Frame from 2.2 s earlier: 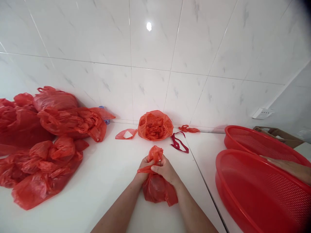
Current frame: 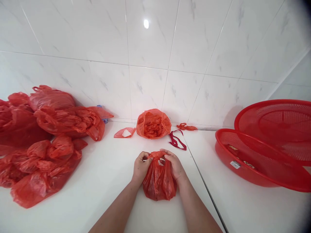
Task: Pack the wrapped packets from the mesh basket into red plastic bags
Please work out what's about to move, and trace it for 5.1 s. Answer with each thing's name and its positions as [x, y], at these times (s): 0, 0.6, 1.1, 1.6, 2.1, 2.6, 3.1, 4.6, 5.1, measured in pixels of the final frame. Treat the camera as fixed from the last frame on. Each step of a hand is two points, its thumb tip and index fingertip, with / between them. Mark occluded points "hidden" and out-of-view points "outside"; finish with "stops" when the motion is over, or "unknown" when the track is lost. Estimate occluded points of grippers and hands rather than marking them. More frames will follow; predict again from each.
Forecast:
red plastic bag: [159, 179] [155, 164] [153, 168] [53, 146] [49, 146] stops
red plastic bag: hidden hidden hidden hidden hidden [155, 123] [155, 117] [156, 171] [161, 205]
left hand: [152, 158]/[150, 160] [134, 151]/[133, 149] [145, 164]/[148, 159] [57, 141]/[41, 134] [98, 139]/[92, 130] [159, 125]/[154, 116] [154, 116]/[153, 119] [129, 160]/[127, 160] [127, 162]/[132, 162]
right hand: [164, 156]/[162, 151] [176, 149]/[175, 148] [161, 158]/[159, 157] [160, 159]/[158, 158] [160, 158]/[157, 158] [164, 155]/[159, 155] [164, 151]/[162, 147] [173, 161]/[173, 160] [167, 178]/[160, 169]

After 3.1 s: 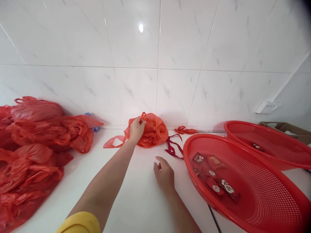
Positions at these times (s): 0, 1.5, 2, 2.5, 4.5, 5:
red plastic bag: [145, 123] [144, 192] outside [132, 230] [137, 208] [142, 206]
left hand: [145, 122]/[143, 125] [110, 180]/[110, 179] [105, 184]/[115, 182] [125, 169]/[125, 159] outside [136, 215]/[148, 210]
right hand: [157, 164]/[155, 158] [166, 178]/[167, 176] [152, 209]/[148, 191] unknown

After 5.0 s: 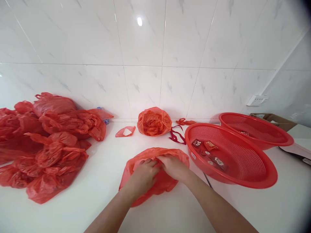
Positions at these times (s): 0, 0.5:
left hand: [152, 177]/[160, 175] [148, 162]/[153, 158]
right hand: [164, 164]/[157, 162] [174, 173]/[168, 167]

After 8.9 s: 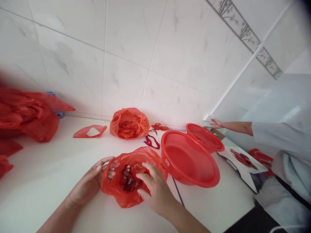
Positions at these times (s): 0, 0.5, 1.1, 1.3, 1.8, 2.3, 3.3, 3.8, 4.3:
red plastic bag: [133, 175] [137, 176] [137, 175] [136, 176] [138, 177] [137, 177] [134, 185] [130, 178] [127, 176]
left hand: [103, 165]/[113, 158] [101, 165]/[111, 160] [102, 166]/[111, 159] [101, 167]/[110, 161] [101, 167]/[111, 160] [98, 172]/[107, 164] [125, 130]/[125, 124] [99, 148]/[90, 133] [123, 168]/[114, 152]
right hand: [143, 190]/[137, 176] [156, 203]/[153, 191] [159, 201]/[169, 181] [158, 201]/[167, 181] [162, 197]/[171, 181] [166, 202]/[171, 184] [185, 156]/[180, 157] [165, 171]/[167, 146] [138, 167]/[136, 155]

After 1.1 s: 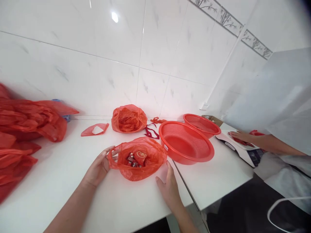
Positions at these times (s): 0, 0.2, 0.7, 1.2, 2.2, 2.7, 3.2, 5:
red plastic bag: [139, 159] [138, 159] [140, 160] [139, 160] [133, 157] [130, 156] [129, 157] [136, 161]
left hand: [108, 151]/[114, 147] [107, 153]/[114, 148] [107, 152]/[115, 148] [104, 156]/[112, 151] [119, 113]/[119, 110] [102, 131]/[94, 122] [125, 152]/[117, 142] [124, 149]/[127, 148]
right hand: [160, 177]/[167, 161] [159, 178]/[166, 161] [162, 173]/[169, 161] [166, 177]/[169, 163] [174, 133]/[171, 136] [159, 147]/[160, 129] [138, 149]/[135, 141] [145, 145]/[138, 144]

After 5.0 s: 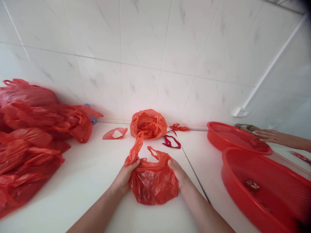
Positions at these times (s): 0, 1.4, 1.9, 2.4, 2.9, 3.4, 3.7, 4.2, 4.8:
red plastic bag: [154, 180] [155, 197] [155, 195] [154, 199] [154, 196] [156, 194] [151, 179] [149, 172] [105, 158]
left hand: [141, 159]/[144, 159] [153, 173]/[150, 159] [144, 162]/[146, 167] [146, 167]/[146, 166] [145, 166]/[144, 159] [141, 171]/[144, 164] [123, 159]/[127, 158] [135, 166]/[132, 147] [91, 162]/[95, 150]
right hand: [165, 161]/[156, 156] [156, 161]/[159, 174] [168, 155]/[154, 163] [152, 181]/[147, 167] [154, 174]/[153, 168] [159, 166]/[155, 160] [175, 151]/[174, 152] [164, 159]/[163, 158] [162, 161]/[160, 159]

